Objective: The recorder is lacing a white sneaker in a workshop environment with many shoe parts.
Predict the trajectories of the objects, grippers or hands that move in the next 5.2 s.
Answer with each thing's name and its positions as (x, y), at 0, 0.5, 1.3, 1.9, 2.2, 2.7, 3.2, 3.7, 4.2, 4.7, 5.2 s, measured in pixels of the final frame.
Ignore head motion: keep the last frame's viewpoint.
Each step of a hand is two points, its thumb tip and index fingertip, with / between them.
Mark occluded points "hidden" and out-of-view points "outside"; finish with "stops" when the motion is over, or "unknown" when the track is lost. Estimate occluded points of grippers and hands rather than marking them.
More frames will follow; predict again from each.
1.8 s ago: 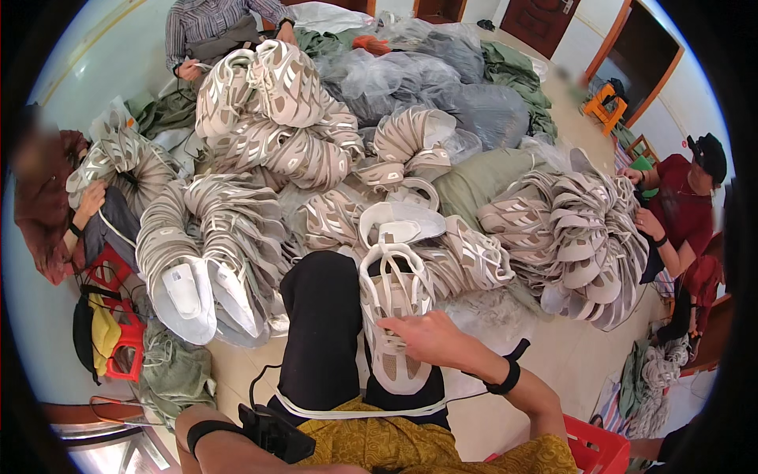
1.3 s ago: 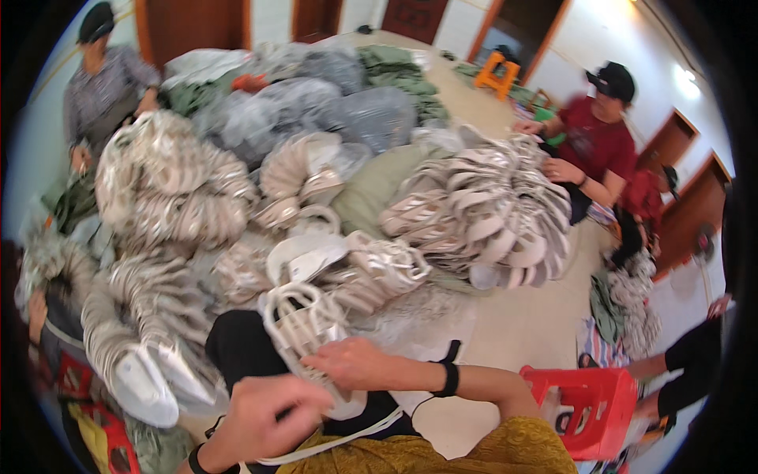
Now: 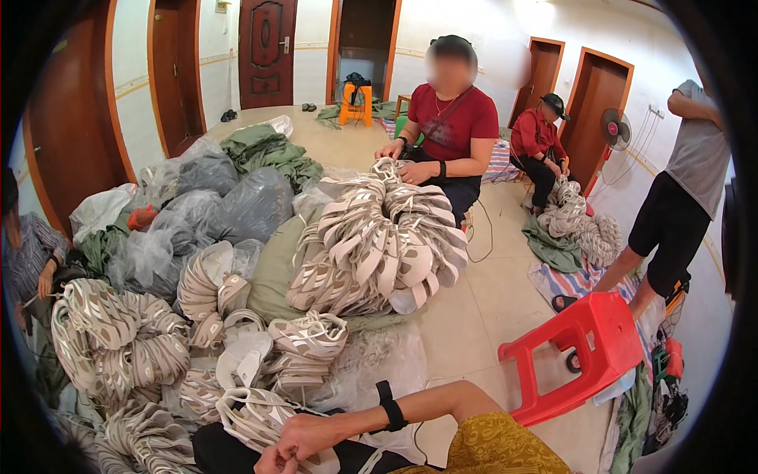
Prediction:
white shoelace: (280, 442) (289, 455) (305, 461) (307, 457) (299, 453) (294, 465) outside outside (269, 417) (268, 454) (274, 448)
left hand: (293, 458)/(287, 451) (290, 465)/(296, 471) outside outside outside outside outside outside (256, 468)/(249, 455) (270, 469)/(273, 463) (271, 453)/(255, 443)
right hand: (300, 458)/(296, 454) (298, 459)/(280, 456) (301, 455)/(283, 452) (302, 456)/(286, 448) (287, 460)/(274, 453) outside (309, 465)/(288, 461) outside (322, 351)/(299, 343) (289, 461)/(262, 441) (290, 446)/(268, 438)

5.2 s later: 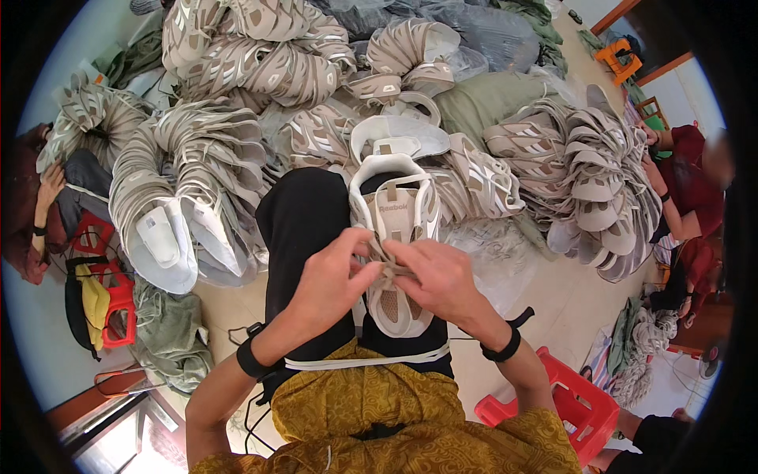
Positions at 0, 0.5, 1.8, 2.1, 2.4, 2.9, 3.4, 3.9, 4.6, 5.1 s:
white shoelace: (385, 263) (401, 273) (396, 284) (395, 284) (381, 304) (382, 330) (408, 370) (395, 377) (358, 342) (351, 307)
left hand: (377, 265)/(367, 240) (370, 272)/(370, 263) (378, 283)/(386, 273) (379, 281)/(378, 276) (401, 347)/(398, 347) (363, 308)/(380, 288) (424, 432)/(423, 425) (363, 336)/(380, 325) outside (334, 389)/(346, 372)
right hand: (401, 273)/(393, 246) (513, 254)/(511, 228) (412, 297)/(392, 259) (409, 290)/(390, 257) (377, 294)/(361, 271) (399, 391)/(385, 385) (369, 324)/(358, 309) (455, 470)/outside (396, 310)/(384, 281) (370, 369)/(359, 357)

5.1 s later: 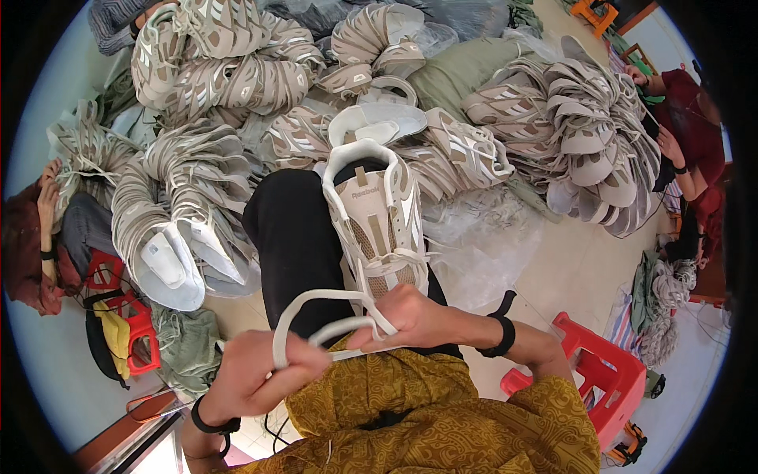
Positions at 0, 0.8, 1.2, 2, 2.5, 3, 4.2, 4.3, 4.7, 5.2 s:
white shoelace: (332, 296) (363, 289) (333, 254) (353, 252) (386, 259) (419, 195) (394, 228) (390, 232) (404, 228) (398, 234)
left hand: (320, 378)/(328, 361) (339, 288)/(351, 278) (304, 244)/(316, 237) (290, 213)/(289, 187) (374, 262)/(373, 253) (275, 196)/(272, 176) (357, 256)/(358, 250) (354, 260)/(357, 253) (353, 259)/(357, 250) (312, 200)/(311, 180)
right hand: (363, 356)/(351, 345) (361, 337)/(356, 329) (363, 315)/(341, 292) (421, 269)/(412, 224) (424, 279)/(405, 231) (506, 122)/(486, 86) (423, 204)/(414, 167) (424, 206)/(412, 169) (454, 173)/(452, 123) (425, 256)/(420, 219)

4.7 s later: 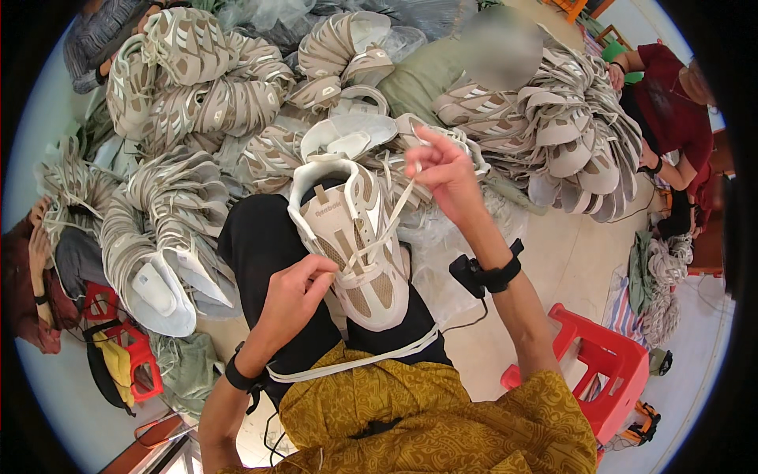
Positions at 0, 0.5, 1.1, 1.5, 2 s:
beige and white sneaker upper: (352, 243) (350, 243) (360, 211) (582, 87) (632, 117)
white shoelace: (377, 241) (372, 247) (350, 197) (595, 75) (649, 106)
left hand: (327, 276)/(330, 267) (281, 223)/(277, 204) (263, 216)/(265, 206) (269, 217)/(269, 207) (299, 201)/(299, 183)
right hand: (418, 181)/(413, 130) (400, 266)/(394, 229) (366, 209)/(356, 168) (608, 93)/(605, 57) (660, 119)/(653, 87)

